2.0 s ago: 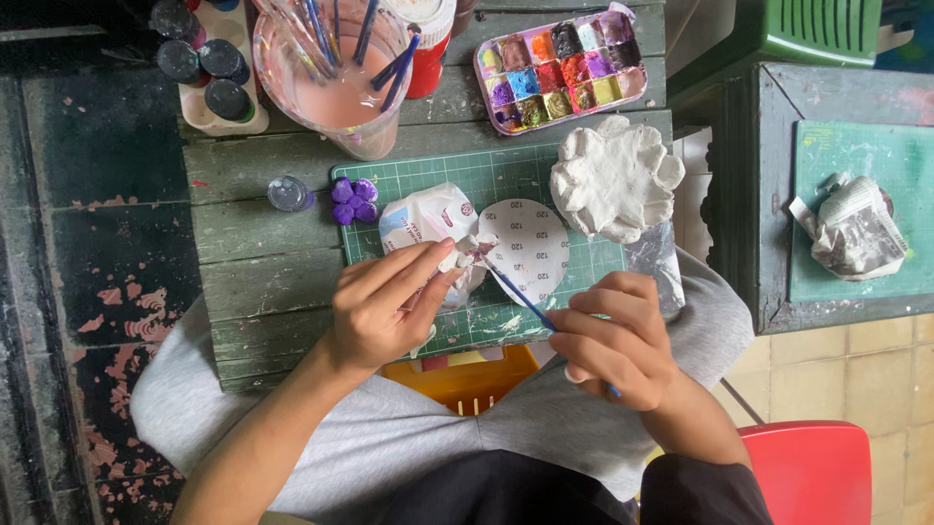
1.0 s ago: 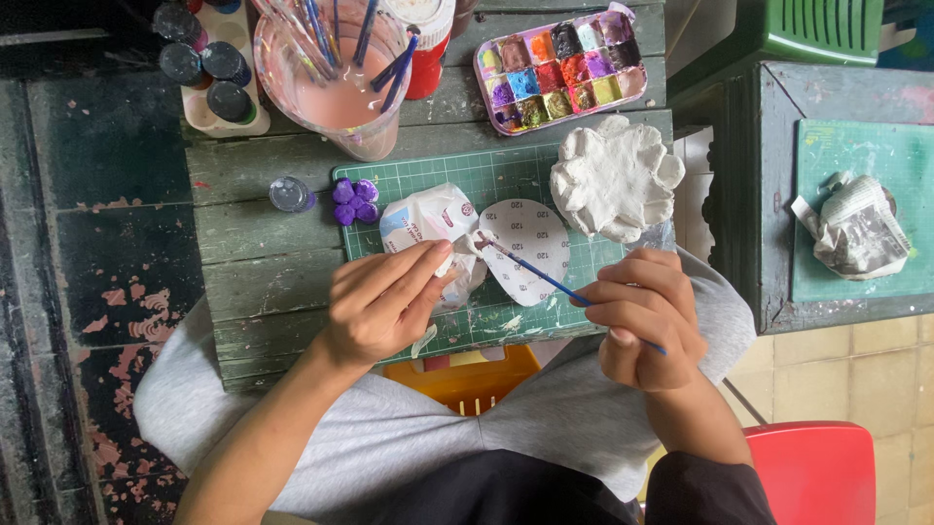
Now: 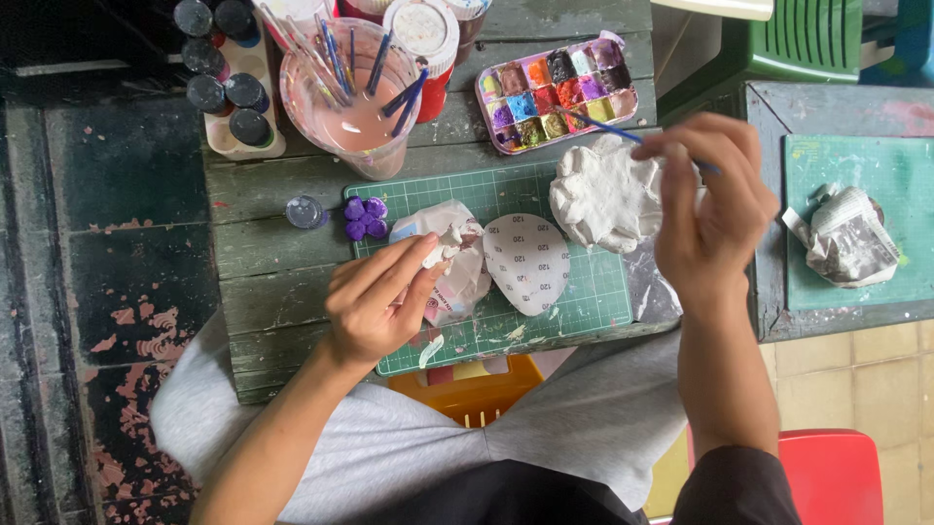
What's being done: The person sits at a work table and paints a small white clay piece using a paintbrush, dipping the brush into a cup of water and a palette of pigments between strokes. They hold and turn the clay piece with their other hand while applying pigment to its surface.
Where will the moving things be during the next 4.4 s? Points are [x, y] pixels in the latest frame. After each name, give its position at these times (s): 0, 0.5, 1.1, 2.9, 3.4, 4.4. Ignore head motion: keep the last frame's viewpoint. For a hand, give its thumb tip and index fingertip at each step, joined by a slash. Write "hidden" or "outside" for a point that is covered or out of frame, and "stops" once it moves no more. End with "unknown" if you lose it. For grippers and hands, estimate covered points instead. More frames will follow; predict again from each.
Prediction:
thin blue paintbrush: [633, 137] [577, 65] [576, 64] hidden [564, 47] [559, 46]
right hand: [672, 145]/[655, 147] [575, 73]/[571, 67] [577, 69]/[572, 61] unknown

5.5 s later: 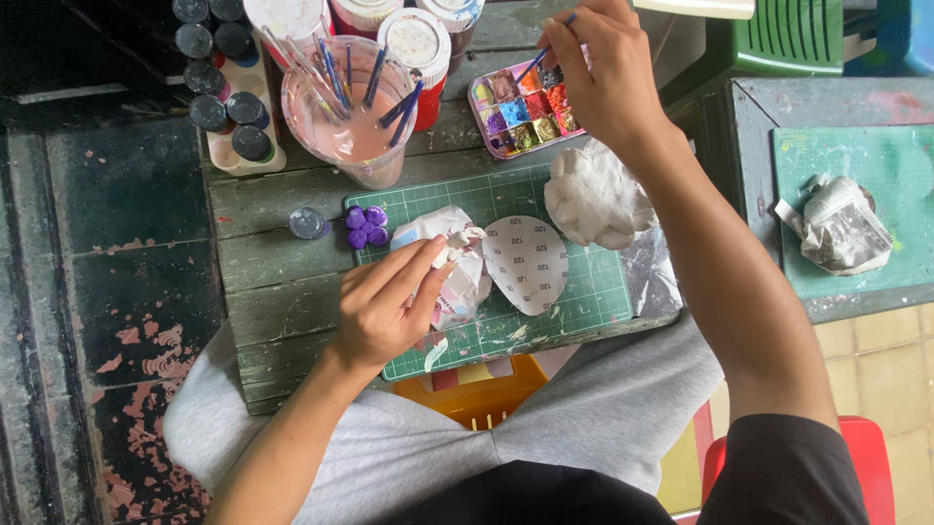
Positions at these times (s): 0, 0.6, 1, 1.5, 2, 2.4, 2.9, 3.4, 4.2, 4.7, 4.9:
thin blue paintbrush: [543, 52] [548, 46] [544, 50] [544, 43] [547, 45] [544, 54] [543, 55] [547, 59] [557, 73] [622, 103] [625, 222]
small white clay piece: [455, 245] [456, 246] [455, 246] [455, 245] [455, 246] [454, 246] [454, 246] [454, 246] [451, 245] [445, 241] [458, 272]
left hand: [441, 264]/[439, 239] [441, 264]/[439, 239] [441, 264]/[439, 239] [442, 265]/[438, 238] [442, 265]/[438, 238] [442, 264]/[438, 237] [442, 264]/[437, 237] [441, 263]/[436, 237] [438, 261]/[433, 234] [430, 253]/[426, 221] [443, 277]/[449, 251]
right hand: [559, 30]/[551, 46] [559, 29]/[549, 40] [558, 31]/[548, 42] [558, 24]/[549, 36] [557, 30]/[549, 40] [558, 42]/[549, 45] [556, 44]/[548, 45] [564, 50]/[555, 55] [569, 81]/[555, 78] [637, 104]/[617, 110] [699, 200]/[660, 208]

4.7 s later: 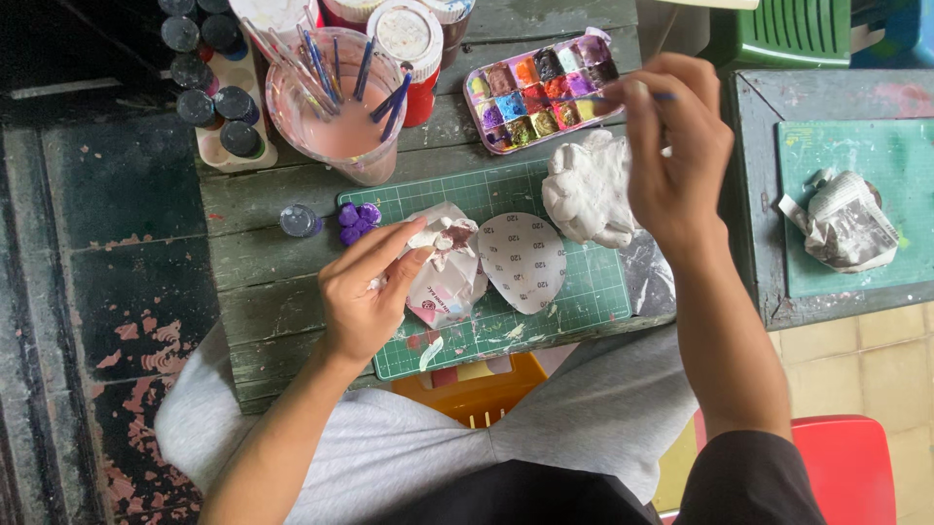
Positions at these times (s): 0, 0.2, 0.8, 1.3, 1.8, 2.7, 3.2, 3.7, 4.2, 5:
thin blue paintbrush: [620, 96] [623, 219] [612, 275] [613, 265] [611, 299] [615, 301] [608, 307] [579, 321] stops
small white clay piece: [439, 238] [453, 270] [475, 312] [440, 283] [446, 286] [451, 283] [453, 273] stops
left hand: [425, 250]/[420, 218] [437, 275]/[443, 248] [451, 316]/[466, 292] [414, 274]/[428, 256] [421, 280]/[436, 262] [430, 277]/[442, 260] [430, 271]/[441, 252] [432, 267]/[438, 246] [431, 264]/[438, 245] [438, 266]/[441, 246]
right hand: [636, 97]/[615, 103] [698, 196]/[659, 205] [670, 243]/[633, 254] [702, 250]/[664, 254] [696, 319]/[653, 298] [695, 326]/[647, 305] [676, 343]/[636, 318] [610, 372]/[601, 335] [595, 371]/[592, 338] [595, 362]/[592, 331]

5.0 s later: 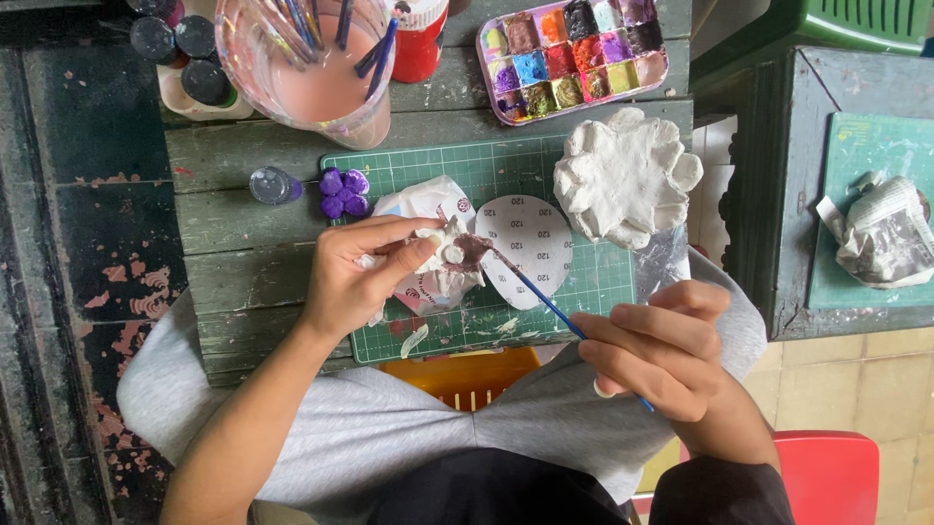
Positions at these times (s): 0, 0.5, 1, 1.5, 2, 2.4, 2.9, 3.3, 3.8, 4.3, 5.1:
thin blue paintbrush: [571, 325] [594, 322] [624, 311] [634, 286] [638, 303] [615, 323] [604, 330] [605, 329] [605, 325] [601, 339] [577, 355]
small white clay piece: [451, 249] [466, 262] [469, 272] [473, 278] [475, 286] [474, 281] stops
left hand: [430, 246]/[436, 223] [445, 275]/[441, 250] [447, 290]/[451, 274] [449, 299]/[452, 284] [456, 307]/[454, 291] [453, 303]/[456, 286] [450, 298]/[455, 282] stops
right hand: [590, 376]/[591, 339] [636, 373]/[635, 333] [685, 340]/[658, 313] [701, 300]/[667, 277] [710, 322]/[677, 301] [648, 354]/[637, 330] [639, 376]/[628, 343] [629, 376]/[625, 341] [633, 371]/[630, 338] [625, 399]/[617, 350] [596, 428]/[592, 382]

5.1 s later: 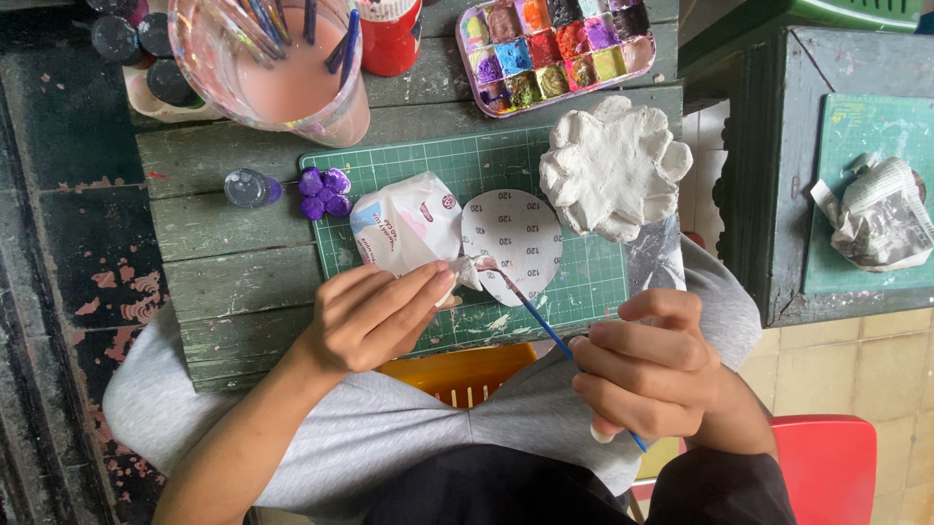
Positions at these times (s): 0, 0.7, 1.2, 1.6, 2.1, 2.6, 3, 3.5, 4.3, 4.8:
thin blue paintbrush: [568, 353] [569, 356] [563, 352] [565, 353] [664, 222] [567, 31] [568, 30] [713, 88] [619, 312] [622, 330]
small white clay piece: [464, 273] [463, 273] [464, 273] [465, 273] [466, 274] [462, 260] [462, 257] [459, 274] [457, 300] [458, 298]
left hand: [437, 292]/[446, 276] [438, 294]/[445, 276] [433, 292]/[443, 275] [436, 294]/[443, 277] [439, 291]/[443, 278] [431, 273]/[443, 259] [428, 269]/[442, 255] [431, 296]/[431, 284] [419, 316]/[436, 317] [428, 316]/[438, 316]
right hand: [588, 426]/[583, 380] [591, 429]/[585, 378] [585, 424]/[580, 370] [592, 419]/[582, 361] [695, 241]/[671, 224] [573, 46]/[565, 32] [570, 40]/[567, 28] [765, 92]/[725, 96] [699, 325]/[685, 310] [702, 359]/[690, 336]

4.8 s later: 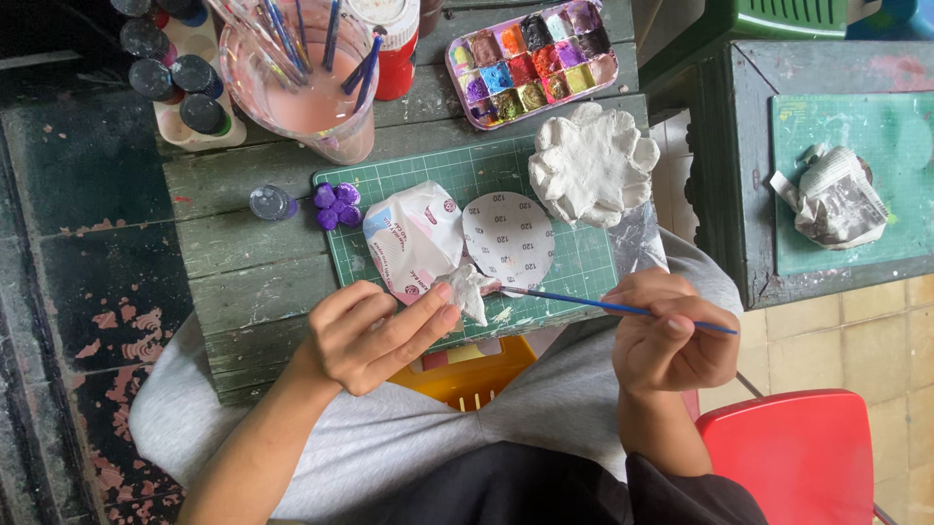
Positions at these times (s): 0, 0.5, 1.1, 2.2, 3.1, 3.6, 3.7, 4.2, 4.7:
thin blue paintbrush: [616, 306] [613, 348] [603, 347] [609, 244] [593, 249] stops
small white clay piece: [466, 290] [465, 285] [464, 286] [436, 261] [459, 303] [461, 309] stops
left hand: [439, 310]/[449, 306] [433, 308]/[448, 300] [434, 309]/[447, 301] [412, 262]/[420, 236] [434, 301]/[449, 275] [435, 306]/[451, 281] stops
right hand: [689, 322]/[677, 306] [667, 381]/[651, 347] [635, 386]/[632, 352] [689, 234]/[667, 231] [655, 209]/[630, 223] stops

